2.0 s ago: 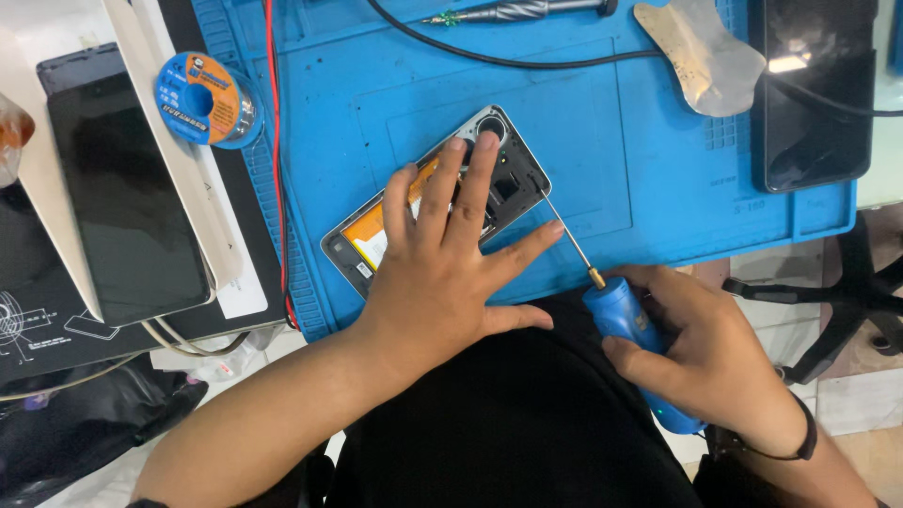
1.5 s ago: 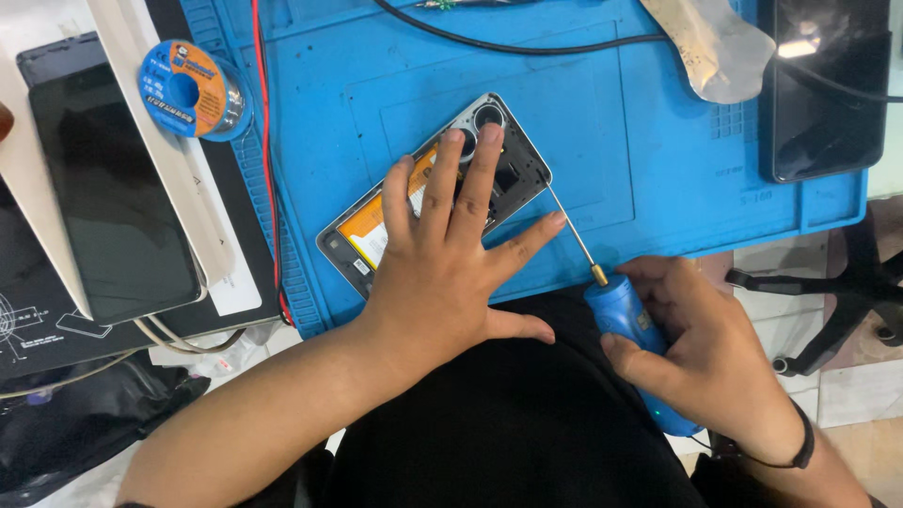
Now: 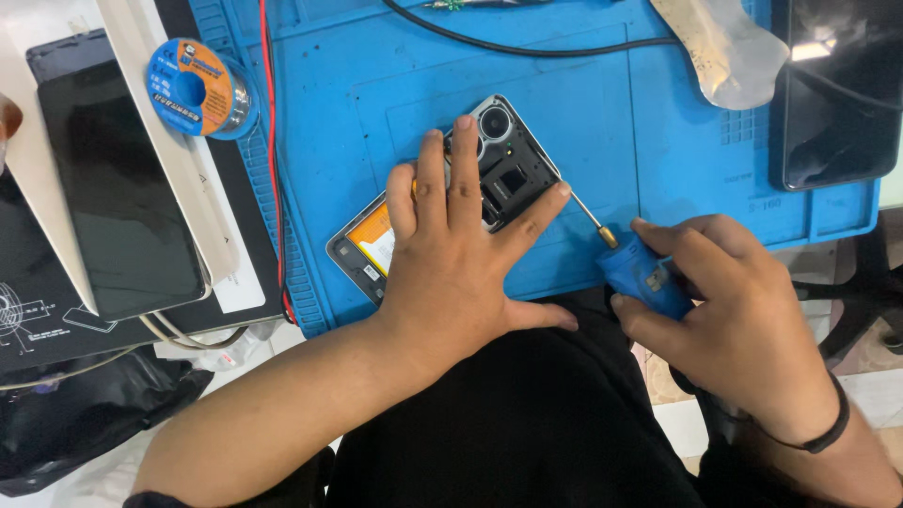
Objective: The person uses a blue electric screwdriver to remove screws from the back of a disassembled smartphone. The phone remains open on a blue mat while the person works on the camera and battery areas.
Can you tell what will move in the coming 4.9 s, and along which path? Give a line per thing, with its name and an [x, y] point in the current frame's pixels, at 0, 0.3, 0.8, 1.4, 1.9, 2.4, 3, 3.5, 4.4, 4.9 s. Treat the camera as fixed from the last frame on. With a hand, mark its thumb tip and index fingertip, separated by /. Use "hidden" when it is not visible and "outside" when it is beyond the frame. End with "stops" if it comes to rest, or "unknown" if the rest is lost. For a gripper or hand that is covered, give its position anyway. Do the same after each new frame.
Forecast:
blue electric screwdriver: [643, 278] [646, 278] [642, 278] [650, 283] [634, 266] [627, 260] [631, 238] [623, 229] [646, 227] [636, 365]
left hand: [571, 329]/[571, 192] [573, 324]/[574, 186] [569, 321]/[574, 186] [566, 316]/[573, 183] [565, 318]/[577, 183] [565, 316]/[569, 175] [564, 317]/[563, 164] [568, 318]/[555, 159] [575, 282]/[529, 155] [497, 386]/[497, 368]
right hand: [621, 303]/[643, 225] [624, 304]/[646, 226] [619, 304]/[640, 226] [625, 315]/[646, 231] [611, 295]/[634, 211] [601, 288]/[625, 205] [606, 268]/[625, 182] [602, 258]/[617, 172] [616, 254]/[643, 171] [622, 399]/[604, 363]

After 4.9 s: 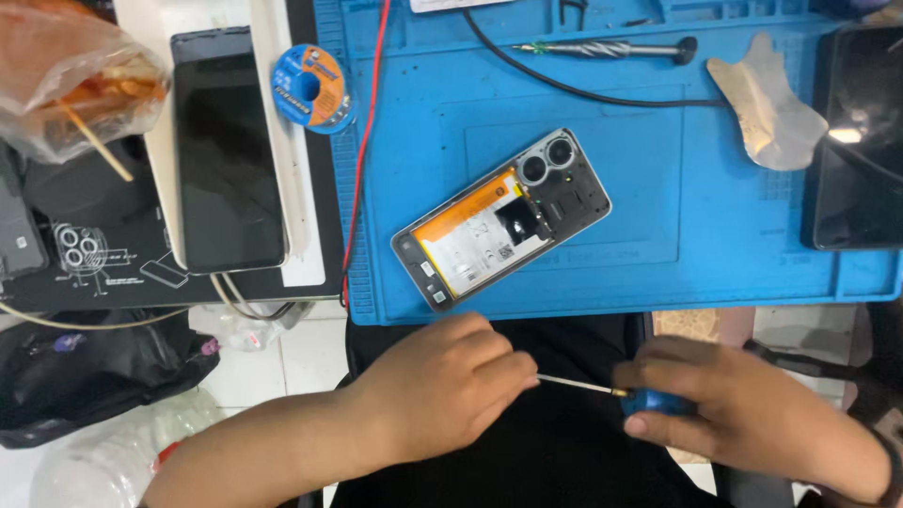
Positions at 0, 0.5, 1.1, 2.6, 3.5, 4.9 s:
blue electric screwdriver: [652, 401] [568, 415] [674, 353] [659, 296] [666, 266] [662, 260]
left hand: [524, 395]/[525, 378] [466, 432]/[458, 431] [219, 304]/[217, 293] [588, 330]/[604, 202] [601, 320]/[604, 191] [598, 314]/[611, 184]
right hand: [636, 431]/[620, 396] [581, 422]/[578, 407] [663, 327]/[656, 322] [637, 307]/[666, 267] [632, 284]/[667, 237] [635, 283]/[664, 232]

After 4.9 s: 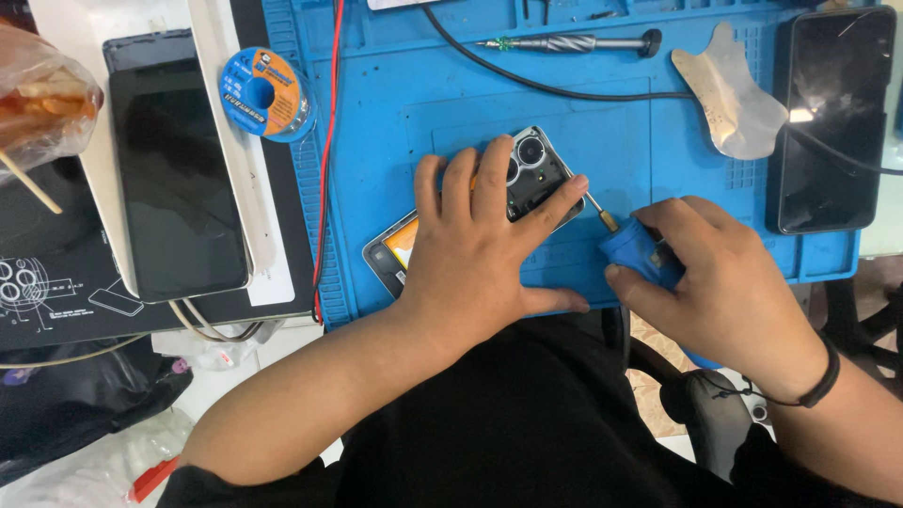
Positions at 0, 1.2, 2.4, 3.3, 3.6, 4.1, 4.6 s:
blue electric screwdriver: [639, 254] [674, 251] [669, 253] [665, 253] [673, 245] [637, 406] [521, 447]
left hand: [580, 311]/[586, 182] [539, 258]/[577, 194] [561, 253]/[577, 184] [562, 257]/[573, 187] [564, 250]/[567, 188] [509, 394]/[520, 368] [423, 438]/[414, 436]
right hand: [614, 278]/[640, 226] [648, 286]/[674, 224] [650, 290]/[670, 225] [648, 293]/[665, 225] [656, 278]/[672, 202] [608, 439]/[587, 389] [530, 462]/[537, 454]

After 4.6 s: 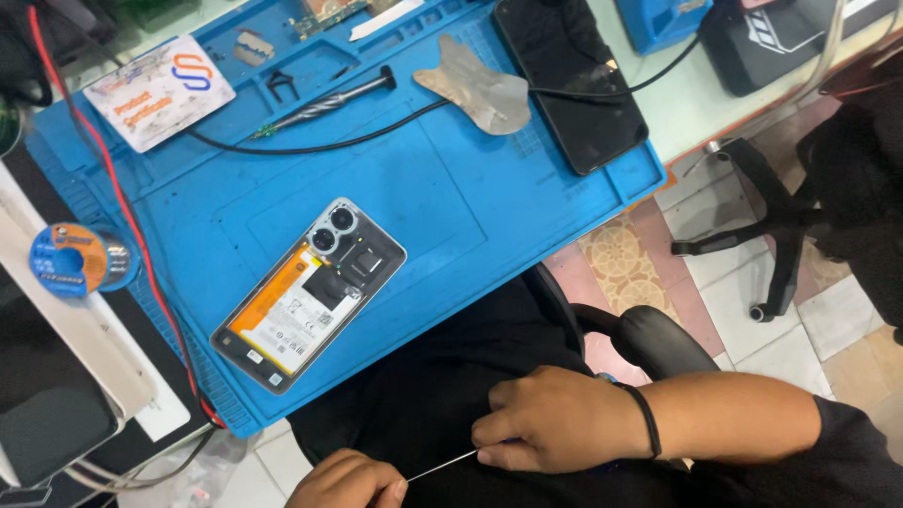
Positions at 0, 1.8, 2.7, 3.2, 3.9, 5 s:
blue electric screwdriver: [477, 452] [534, 380] [553, 361] [528, 363] [519, 369] [578, 399]
opened smartphone with exposed battery: [309, 295] [309, 295] [309, 295] [316, 284] [323, 282] [308, 280]
left hand: [402, 485]/[391, 487] [167, 452]/[156, 468] [208, 484]/[203, 483] [462, 373]/[440, 280] [464, 378]/[450, 275] [352, 460]/[347, 448]
right hand: [487, 463]/[497, 452] [507, 400]/[504, 388] [551, 347]/[518, 310] [520, 355]/[499, 319] [506, 370]/[492, 330] [577, 426]/[553, 402]

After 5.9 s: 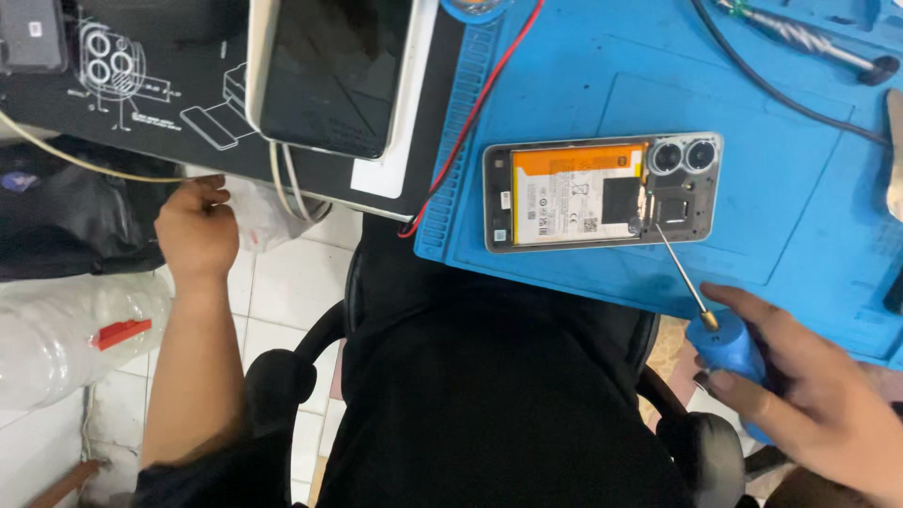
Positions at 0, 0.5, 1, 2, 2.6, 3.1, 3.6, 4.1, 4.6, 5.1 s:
blue electric screwdriver: [729, 353] [762, 179] [772, 248] [815, 230] [824, 256] [788, 253] [778, 240] stops
opened smartphone with exposed battery: [602, 192] [602, 192] [634, 186] [636, 182] [636, 182] [620, 193] stops
left hand: [223, 189]/[224, 170] [491, 308]/[475, 240] [542, 202]/[553, 173] [370, 288]/[389, 274] [320, 251]/[314, 249] [674, 289]/[692, 185] [684, 304]/[691, 168] [682, 302]/[688, 167] [684, 299]/[684, 173] [686, 308]/[686, 172]
right hand: [714, 381]/[706, 302] [738, 222]/[755, 142] [732, 280]/[768, 209] [761, 261]/[771, 212] [792, 287]/[815, 220] [767, 287]/[781, 203] [758, 268]/[780, 198] [761, 292]/[770, 199] stops

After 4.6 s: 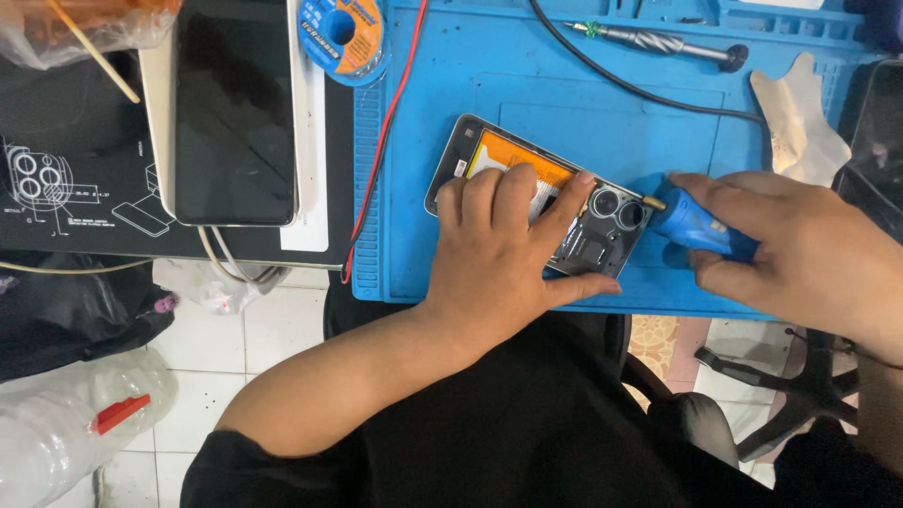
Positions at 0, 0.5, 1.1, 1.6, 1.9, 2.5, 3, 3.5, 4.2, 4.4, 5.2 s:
blue electric screwdriver: [693, 223] [694, 223] [693, 195] [687, 188] [678, 182] [665, 177] [657, 172] [649, 169] [704, 199] [704, 199] [694, 191]
left hand: [615, 291]/[584, 177] [619, 299]/[586, 176] [619, 300]/[576, 172] [627, 296]/[577, 164] [627, 292]/[569, 163] [624, 289]/[566, 157] [622, 285]/[565, 153] [627, 285]/[567, 151] [625, 306]/[596, 178] [627, 305]/[594, 171] [627, 288]/[588, 171]
right hand: [690, 267]/[673, 175] [691, 270]/[679, 178] [704, 238]/[674, 159] [695, 228]/[669, 151] [685, 222]/[656, 142] [675, 218]/[645, 131] [670, 214]/[640, 128] [658, 215]/[629, 123] [706, 241]/[684, 163] [708, 239]/[684, 160] [694, 228]/[674, 146]

